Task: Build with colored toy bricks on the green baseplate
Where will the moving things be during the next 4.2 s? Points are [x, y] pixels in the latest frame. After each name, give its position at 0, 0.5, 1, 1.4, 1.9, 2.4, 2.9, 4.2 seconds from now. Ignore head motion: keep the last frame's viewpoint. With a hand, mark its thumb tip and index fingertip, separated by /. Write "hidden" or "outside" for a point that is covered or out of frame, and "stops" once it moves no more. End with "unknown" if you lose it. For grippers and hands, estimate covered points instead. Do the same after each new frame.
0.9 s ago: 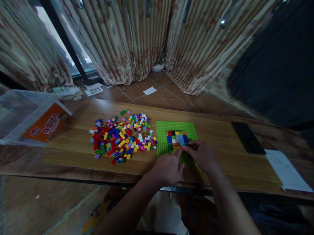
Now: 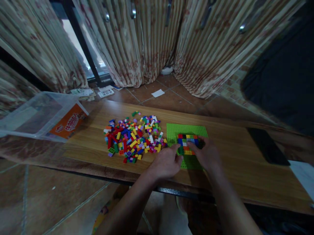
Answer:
green baseplate with brick structure: [189, 146] [189, 146] [189, 146] [191, 144] [194, 144] [196, 147] [194, 146] [187, 149]
left hand: [183, 158]/[182, 146] [175, 149]/[175, 139] [181, 155]/[183, 146] [182, 160]/[182, 152] [171, 151]/[172, 146] [167, 148]/[167, 142] [163, 147]/[166, 149] [145, 130]/[148, 127]
right hand: [190, 141]/[198, 137] [188, 143]/[199, 134] [189, 142]/[199, 133] [191, 142]/[198, 133] [194, 142]/[199, 132] [203, 149]/[194, 134] [196, 147]/[187, 132] [157, 126]/[153, 119]

